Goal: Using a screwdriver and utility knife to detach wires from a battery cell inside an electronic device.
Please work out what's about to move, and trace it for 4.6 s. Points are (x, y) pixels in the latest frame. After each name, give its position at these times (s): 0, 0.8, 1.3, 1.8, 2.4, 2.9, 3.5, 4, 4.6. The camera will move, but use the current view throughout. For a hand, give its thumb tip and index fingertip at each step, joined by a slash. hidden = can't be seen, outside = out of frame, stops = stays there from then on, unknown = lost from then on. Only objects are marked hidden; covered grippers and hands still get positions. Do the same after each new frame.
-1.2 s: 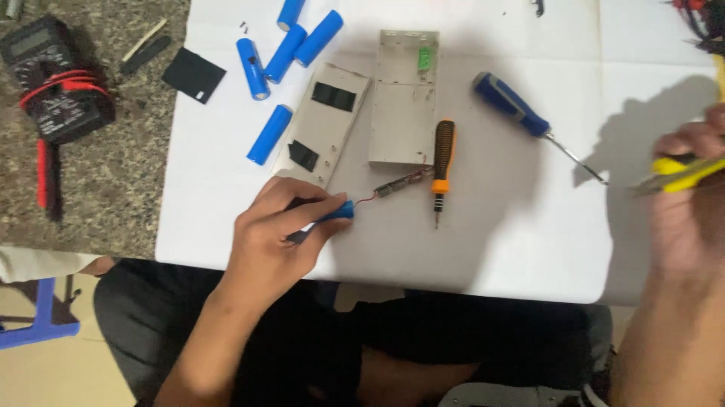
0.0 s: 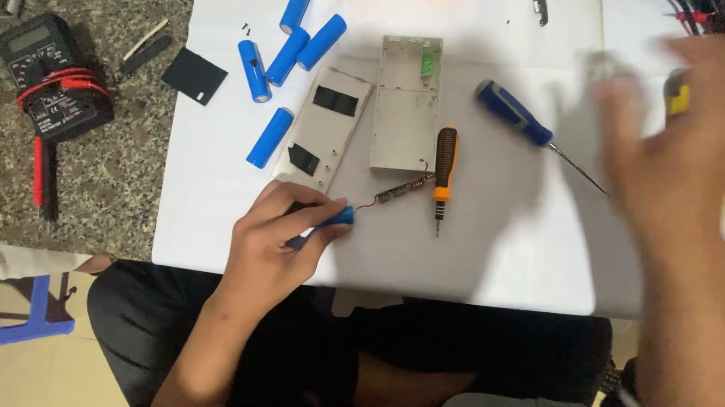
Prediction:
blue-handled screwdriver: (535, 131) (509, 184) (427, 129) (412, 133) (387, 134) (394, 132) (379, 120) (391, 120) (377, 183)
blue cylindrical battery cell: (328, 217) (329, 217) (328, 218) (328, 217) (325, 218) (324, 221) (330, 220) (321, 215) (274, 191)
left hand: (346, 222)/(347, 206) (348, 222)/(346, 210) (348, 222)/(345, 207) (348, 220)/(345, 205) (341, 215)/(342, 209) (341, 215)/(342, 210) (338, 213)/(341, 210) (334, 213)/(337, 205) (286, 196)/(273, 180)

